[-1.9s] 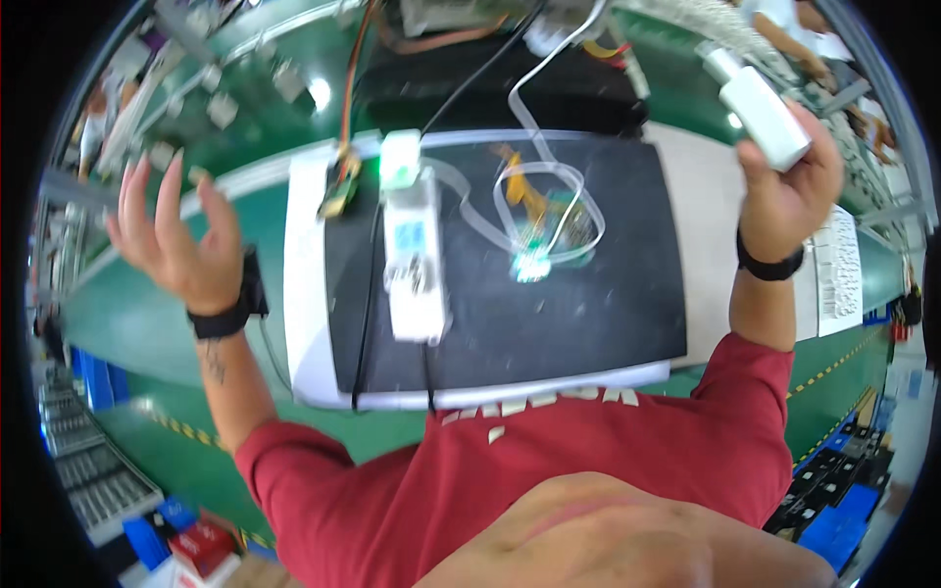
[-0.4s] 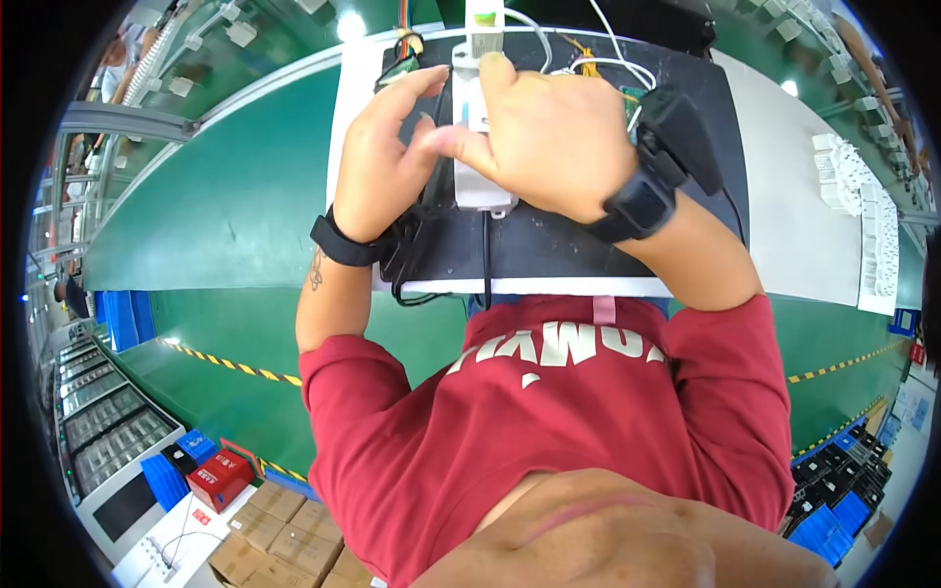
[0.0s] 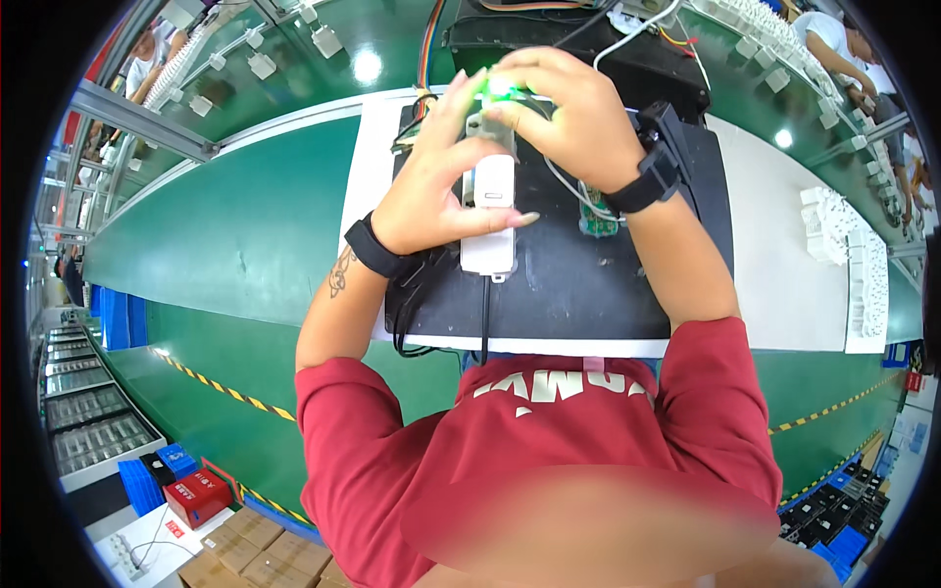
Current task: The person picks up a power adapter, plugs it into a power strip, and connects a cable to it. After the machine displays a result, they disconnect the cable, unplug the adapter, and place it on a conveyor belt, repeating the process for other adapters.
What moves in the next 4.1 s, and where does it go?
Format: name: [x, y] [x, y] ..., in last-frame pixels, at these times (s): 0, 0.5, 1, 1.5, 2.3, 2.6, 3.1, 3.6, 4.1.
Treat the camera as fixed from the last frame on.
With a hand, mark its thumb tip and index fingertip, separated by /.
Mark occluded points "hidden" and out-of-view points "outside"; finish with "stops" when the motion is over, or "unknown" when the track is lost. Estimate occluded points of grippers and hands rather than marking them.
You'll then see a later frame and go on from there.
white power adapter: [498, 97] [502, 98] [502, 99] [505, 98] [386, 9] [375, 11] [352, 16] [324, 24] [324, 24]
white power adapter: hidden hidden hidden hidden hidden hidden hidden [718, 69] [413, 41]
white test cable with green LED plug: [507, 93] [509, 91] [505, 164] [496, 183] [513, 196] stops
left hand: [516, 220]/[508, 157] [518, 229]/[501, 168] [514, 219]/[499, 162] [508, 212]/[500, 162] [400, 32]/outside [375, 29]/[376, 25] [375, 41]/[392, 26] [391, 30]/[392, 23] [410, 57]/[405, 11]
right hand: [502, 109]/[502, 80] [501, 88]/[510, 75] [490, 178]/[496, 161] [496, 202]/[503, 181] [752, 78]/[753, 71] [752, 91]/[756, 93] [729, 65]/[728, 60] [714, 86]/[754, 32] [526, 81]/[491, 18]

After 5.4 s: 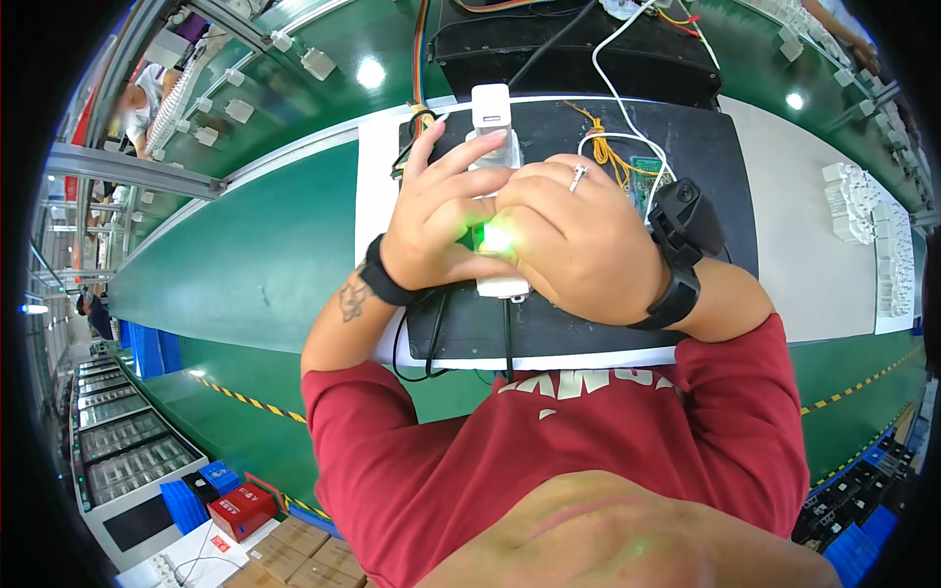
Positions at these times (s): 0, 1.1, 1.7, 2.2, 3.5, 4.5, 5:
white power adapter: [497, 243] [505, 195] [501, 203] [472, 196] [324, 59] stops
white power adapter: hidden hidden hidden hidden [743, 13] [609, 147] [466, 198]
white test cable with green LED plug: [493, 235] [496, 93] [490, 94] [510, 106] [516, 124] stops
left hand: [513, 268]/[506, 204] [519, 236]/[505, 193] [507, 249]/[516, 166] [501, 234]/[478, 139] [324, 33]/outside [597, 173]/[588, 77] [482, 220]/[448, 159]
right hand: [519, 251]/[503, 218] [485, 102]/[491, 86] [470, 115]/[480, 94] [484, 130]/[483, 95] [725, 29]/[728, 20] [639, 194]/[665, 174] [583, 158]/[527, 47]

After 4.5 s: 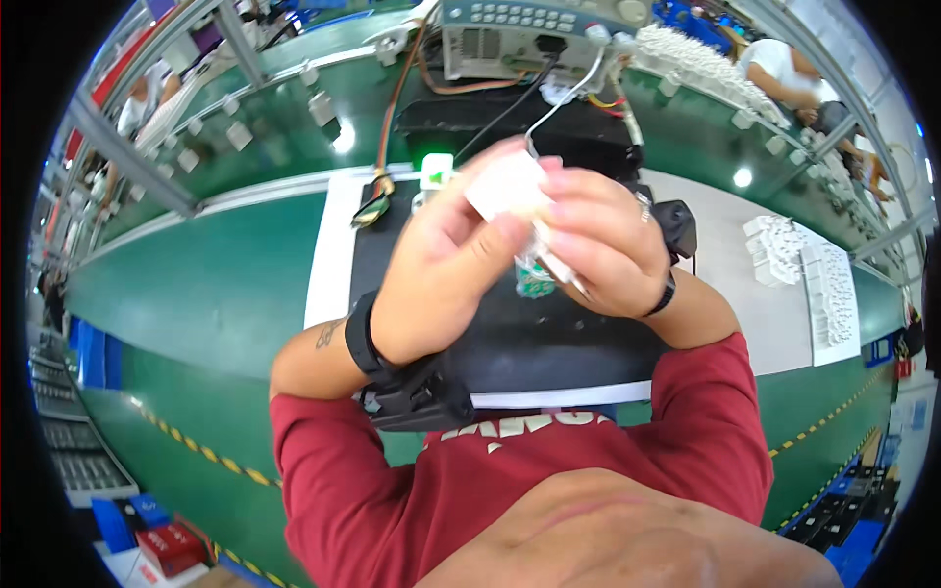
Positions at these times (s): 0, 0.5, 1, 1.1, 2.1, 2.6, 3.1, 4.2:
white power adapter: [437, 172] [437, 172] [437, 172] [437, 172] [439, 175] [436, 176] [333, 112] [333, 112]
white power adapter: [510, 191] [410, 242] [429, 257] stops
white test cable with green LED plug: [445, 176] [445, 176] [447, 166] [447, 166] [441, 248] [436, 246] [437, 260] [448, 267]
left hand: [497, 207]/[505, 145] [420, 261]/[400, 209] [444, 297]/[431, 209] [443, 293]/[435, 212] [451, 289]/[455, 224] [450, 287]/[450, 232] [420, 216]/[421, 147] [343, 110]/[351, 103]
right hand: [539, 231]/[542, 202] [486, 194]/[456, 120] [447, 177]/[444, 152] [442, 181]/[438, 158] [438, 257]/[436, 240] [433, 259]/[432, 246] [425, 284]/[422, 247] [607, 81]/[607, 72]

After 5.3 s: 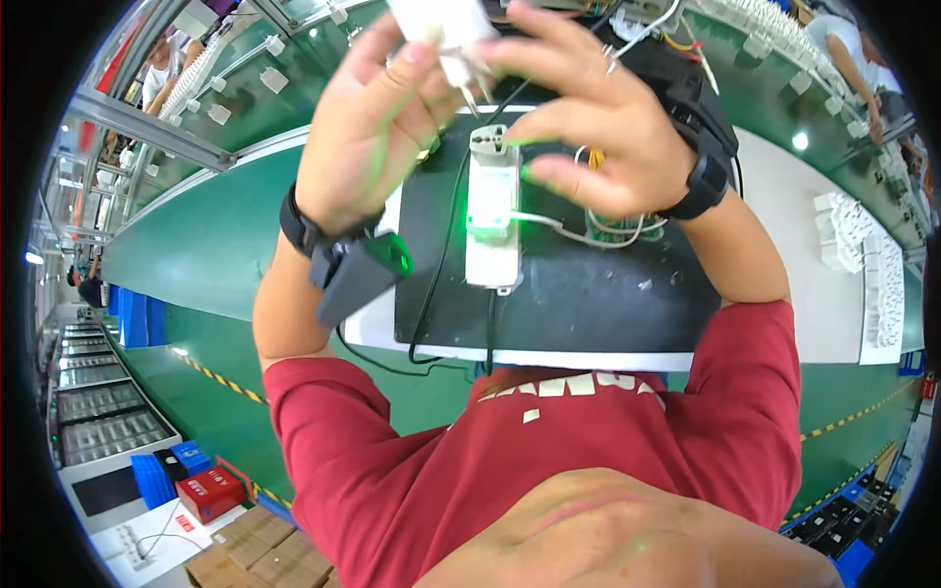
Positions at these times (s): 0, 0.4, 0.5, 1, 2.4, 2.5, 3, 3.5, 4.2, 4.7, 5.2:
white power adapter: [491, 206] [491, 206] [491, 206] [491, 206] [508, 199] [504, 199] [497, 201] [358, 34] hidden hidden [339, 56]
white power adapter: [444, 29] [475, 96] [481, 99] [498, 108] stops
white test cable with green LED plug: [515, 218] [515, 218] [515, 218] [492, 220] [498, 87] [500, 95] [504, 112] [528, 108] stops
left hand: [416, 41]/[442, 10] [481, 123]/[466, 66] [487, 132]/[477, 76] [487, 142]/[499, 102] [504, 242]/[508, 189] [502, 241]/[508, 187] [500, 240]/[496, 180] [357, 47]/[365, 24] [378, 54]/[385, 45] [376, 50]/[399, 36] [372, 44]/[388, 19]
right hand: [546, 154]/[524, 112] [626, 127]/[617, 121] [605, 100]/[596, 97] [497, 237]/[490, 204] [496, 102]/[497, 83] [493, 106]/[496, 88] [495, 113]/[494, 103] [727, 55]/[732, 51] [736, 63]/[748, 65] [725, 62]/[727, 52] [724, 64]/[738, 47]

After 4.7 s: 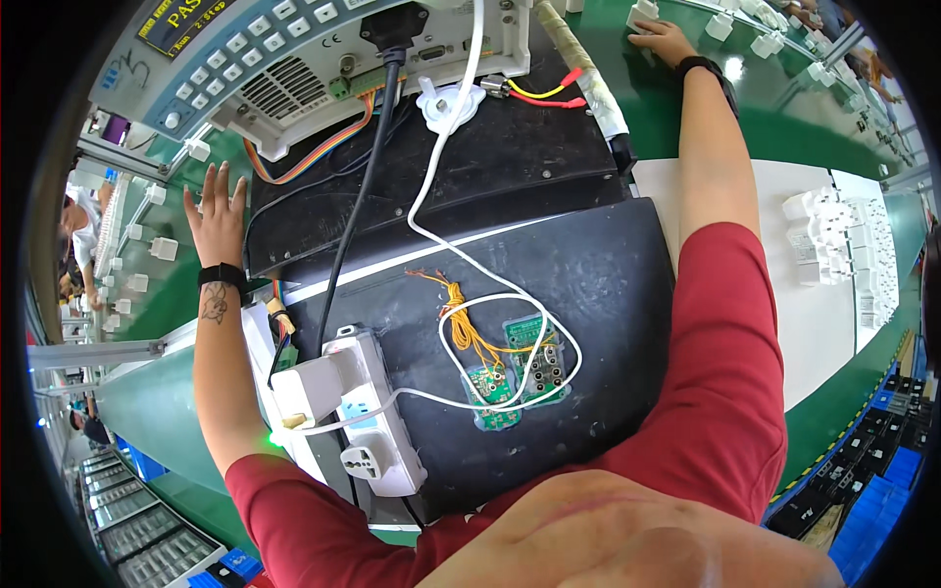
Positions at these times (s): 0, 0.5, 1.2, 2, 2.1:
white power adapter: [643, 16] [656, 22] [200, 557] [345, 486] [344, 488]
left hand: [223, 206]/[238, 178] [203, 227]/[203, 193] outside/[144, 490] [379, 485]/[354, 455] [376, 485]/[351, 456]
right hand: [632, 38]/[631, 23] [631, 48]/[643, 17] [256, 526]/[231, 526] [315, 423]/[278, 388] [310, 418]/[280, 379]

